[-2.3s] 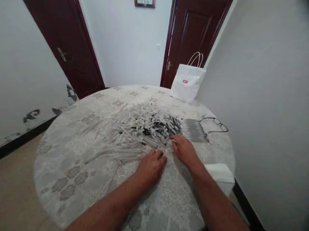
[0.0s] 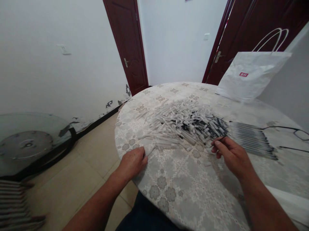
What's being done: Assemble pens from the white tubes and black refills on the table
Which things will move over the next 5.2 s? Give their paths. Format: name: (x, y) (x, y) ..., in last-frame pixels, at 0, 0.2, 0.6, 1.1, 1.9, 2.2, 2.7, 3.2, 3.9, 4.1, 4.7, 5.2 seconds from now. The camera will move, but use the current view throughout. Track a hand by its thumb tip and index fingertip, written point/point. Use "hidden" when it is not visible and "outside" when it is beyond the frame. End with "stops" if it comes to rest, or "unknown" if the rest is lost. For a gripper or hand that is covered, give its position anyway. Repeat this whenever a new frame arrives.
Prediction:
translucent white pen tube: (149, 153) (142, 150) (162, 136) (194, 136) (185, 148) (191, 143) (199, 140) (200, 140) (195, 139) (195, 137) (196, 135) (191, 136)
black pen refill: (219, 140) (218, 140) (215, 140) (219, 138) (219, 137) (217, 137) (228, 136) (228, 136) (222, 136) (213, 136) (211, 134) (200, 138)
left hand: (145, 158)/(143, 159) (138, 154)/(137, 156) (163, 138)/(163, 138) (197, 139)/(196, 137) (183, 151)/(183, 151) (188, 146)/(190, 143) (200, 143)/(200, 142) (198, 141)/(200, 141) (196, 141)/(198, 139) (196, 139)/(197, 137) stops
right hand: (216, 143)/(214, 144) (215, 143)/(213, 144) (213, 142)/(210, 143) (222, 138)/(220, 138) (227, 137)/(223, 137) (227, 136)/(225, 136) (242, 136)/(242, 137) (244, 136)/(244, 137) (236, 138)/(234, 136) (220, 138)/(217, 136) (225, 136)/(220, 130) (205, 146)/(204, 131)

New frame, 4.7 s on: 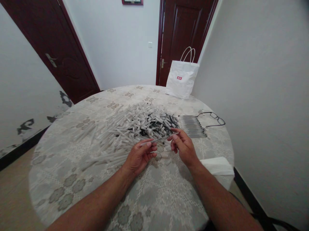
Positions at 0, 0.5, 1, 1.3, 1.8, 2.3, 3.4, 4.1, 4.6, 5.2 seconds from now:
translucent white pen tube: (154, 141) (149, 145) (145, 141) (147, 143) (138, 137) (137, 138) (139, 139) (145, 144) stops
black pen refill: (166, 137) (157, 143) hidden hidden hidden hidden hidden hidden hidden hidden
small pen tip: hidden hidden hidden hidden hidden hidden (169, 140) (160, 148) stops
left hand: (152, 144)/(152, 141) (152, 145)/(154, 142) (145, 140)/(149, 141) (146, 141)/(149, 143) (134, 135)/(136, 136) (135, 135)/(138, 135) (140, 137)/(142, 138) (150, 142)/(149, 143) (151, 143)/(151, 142) (153, 144)/(153, 144)
right hand: (175, 135)/(172, 130) (163, 151)/(159, 135) (182, 134)/(178, 132) (179, 139)/(176, 137) (173, 144)/(170, 142) (172, 144)/(169, 142) (168, 142)/(168, 143) (160, 149)/(161, 146) (161, 148)/(161, 146) (163, 145)/(163, 153)

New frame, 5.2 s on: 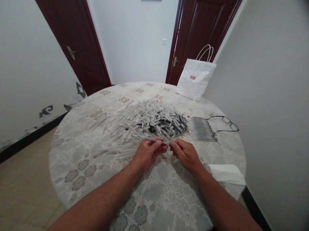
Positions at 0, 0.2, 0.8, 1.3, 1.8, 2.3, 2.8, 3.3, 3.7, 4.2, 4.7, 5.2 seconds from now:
translucent white pen tube: (157, 141) (158, 141) (158, 141) (158, 141) (158, 141) (158, 142) (159, 143) (159, 145) (175, 132) (177, 136) (178, 137) (177, 140)
left hand: (162, 141)/(162, 140) (163, 141)/(162, 141) (163, 142)/(162, 141) (163, 142)/(163, 141) (162, 142)/(162, 141) (162, 142)/(163, 141) (163, 143)/(163, 144) (164, 143)/(165, 147) (153, 138)/(153, 136) (156, 151)/(156, 147) (158, 153)/(158, 152) (160, 147)/(159, 143)
right hand: (172, 144)/(171, 151) (175, 143)/(172, 145) (174, 144)/(173, 148) (175, 143)/(173, 151) (176, 143)/(173, 150) (173, 146)/(172, 147) (173, 145)/(175, 153) (172, 146)/(172, 150) (186, 136)/(186, 135) (190, 136)/(188, 135) (190, 136)/(189, 135) (193, 137)/(192, 137)

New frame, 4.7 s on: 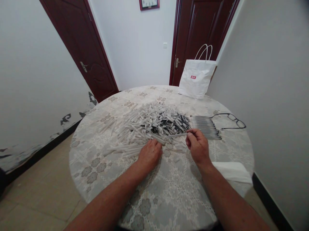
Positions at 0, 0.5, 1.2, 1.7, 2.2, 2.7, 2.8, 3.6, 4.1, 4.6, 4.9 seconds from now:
translucent white pen tube: (177, 135) (177, 139) (170, 136) (159, 138) (158, 139) (168, 141) (172, 142) (206, 139) (205, 139) (210, 141) (210, 141)
translucent pen cap: (159, 144) (160, 145) (156, 139) (150, 134) (150, 134) (162, 142) (165, 143) hidden hidden hidden hidden
left hand: (160, 152)/(161, 151) (161, 145)/(160, 142) (158, 139)/(158, 138) (148, 131)/(150, 132) (150, 131)/(152, 132) (165, 142)/(164, 141) (167, 145)/(167, 143) (172, 160)/(174, 159) (173, 162)/(176, 160) (175, 164)/(179, 163) (175, 164)/(176, 164)
right hand: (188, 134)/(188, 133) (191, 135)/(191, 135) (184, 136)/(182, 135) (171, 147)/(167, 143) (170, 146)/(169, 148) (173, 143)/(170, 140) (177, 142)/(175, 141) (207, 141)/(206, 140) (207, 139)/(206, 138) (185, 140)/(184, 137) (183, 135)/(182, 135)

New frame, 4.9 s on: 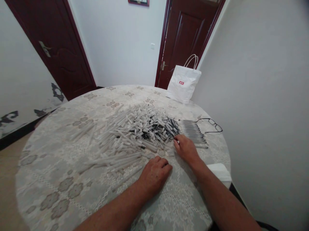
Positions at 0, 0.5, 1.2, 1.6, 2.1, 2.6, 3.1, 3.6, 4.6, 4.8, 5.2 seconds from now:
translucent white pen tube: hidden hidden hidden hidden hidden (147, 141) (144, 132) (149, 141) (143, 141) (148, 145) (155, 150)
black pen refill: (176, 139) (172, 140) (174, 138) (173, 138) (173, 138) (187, 134) (172, 146) (170, 145) (165, 150) (165, 151) (165, 153)
left hand: (170, 173)/(170, 172) (166, 173)/(166, 174) (159, 165)/(162, 164) (154, 160)/(156, 160) (151, 156)/(155, 150) (151, 150)/(155, 148) (150, 149)/(154, 141) (152, 145)/(143, 138) (152, 144)/(150, 143) (156, 147)/(154, 145) (168, 156)/(166, 155)
right hand: (175, 141)/(174, 140) (170, 141)/(171, 140) (173, 140)/(174, 140) (173, 140)/(173, 140) (173, 139)/(174, 139) (188, 137)/(188, 135) (169, 148)/(168, 146) (168, 145)/(165, 145) (166, 152)/(163, 151) (166, 153)/(162, 151) (168, 151)/(162, 143)

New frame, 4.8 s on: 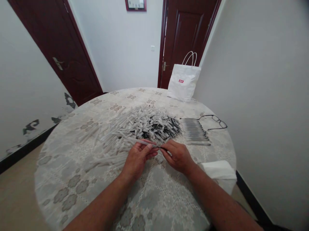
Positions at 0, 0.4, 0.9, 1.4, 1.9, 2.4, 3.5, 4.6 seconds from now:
translucent white pen tube: (145, 144) (153, 149) (143, 139) (139, 140) (138, 140) (132, 140) stops
left hand: (153, 145)/(151, 143) (164, 154)/(164, 153) (143, 140)/(142, 140) (142, 140)/(141, 140) (141, 140)/(140, 141) (136, 139)/(135, 141) (139, 140)/(139, 143) (137, 140)/(137, 142)
right hand: (163, 151)/(160, 150) (164, 149)/(158, 141) (175, 137)/(172, 135) (174, 149)/(171, 149) (169, 143)/(166, 138) (157, 138)/(154, 134) (162, 140)/(161, 137) (161, 141)/(157, 139)

